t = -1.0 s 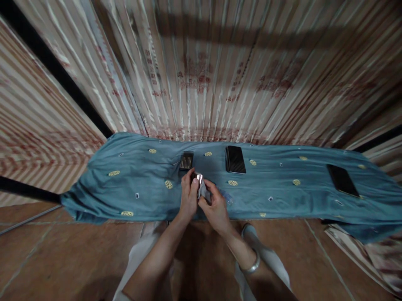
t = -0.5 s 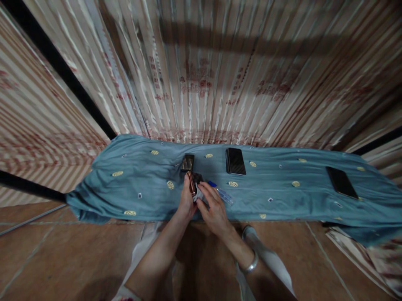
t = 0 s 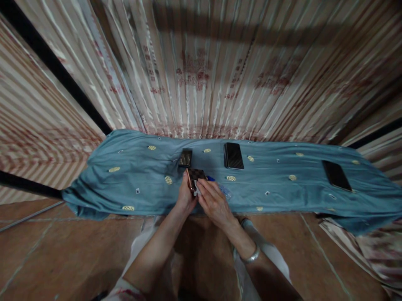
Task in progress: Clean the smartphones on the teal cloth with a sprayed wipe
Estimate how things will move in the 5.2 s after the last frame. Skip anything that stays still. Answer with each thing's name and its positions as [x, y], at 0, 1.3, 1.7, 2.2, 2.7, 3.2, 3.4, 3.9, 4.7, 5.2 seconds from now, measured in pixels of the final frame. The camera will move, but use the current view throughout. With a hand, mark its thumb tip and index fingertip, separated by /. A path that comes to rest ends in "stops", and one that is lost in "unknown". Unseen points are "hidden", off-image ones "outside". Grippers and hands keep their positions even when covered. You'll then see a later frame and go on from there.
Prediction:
checkered folding phone: [195, 179] [202, 184] [210, 190] [222, 205] [230, 223] [214, 194] [208, 189] [201, 181] [194, 175] [199, 174]
white wipe: [197, 188] [216, 175] [223, 172] [218, 183] [216, 197] [221, 182] [215, 180] [196, 198] [202, 201] [211, 194]
left hand: [187, 170]/[198, 173] [195, 176]/[205, 174] [202, 179]/[214, 181] [215, 188]/[229, 193] [228, 202]/[234, 209] [205, 182]/[215, 183] [200, 178]/[208, 180] [191, 172]/[200, 175] [200, 175]/[188, 166] [206, 180]/[194, 165]
right hand: [200, 194]/[194, 181] [217, 183]/[213, 169] [226, 175]/[219, 167] [223, 184]/[215, 183] [221, 196]/[214, 203] [223, 183]/[214, 181] [215, 184]/[211, 173] [204, 206]/[193, 192] [203, 184]/[197, 190] [209, 175]/[205, 180]

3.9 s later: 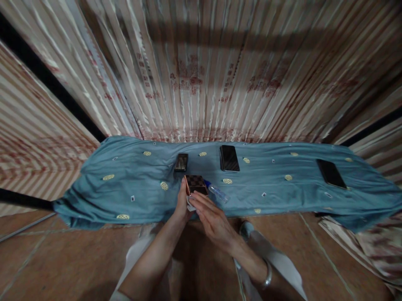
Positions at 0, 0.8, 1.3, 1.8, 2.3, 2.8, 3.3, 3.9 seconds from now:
checkered folding phone: [197, 186] [190, 179] [195, 179] [193, 183] [192, 187] [195, 174] [206, 153] [207, 151]
white wipe: [191, 204] [198, 207] [207, 198] [204, 199] [202, 187] [202, 173] hidden hidden
left hand: [187, 177]/[196, 180] [196, 180]/[184, 170] [202, 184]/[189, 169] unknown
right hand: [199, 212]/[188, 198] [198, 189]/[193, 195] [205, 179]/[201, 184] [201, 185]/[201, 192] [190, 195]/[194, 172] [192, 178]/[198, 165] [203, 157]/[213, 152] [203, 154]/[210, 149]

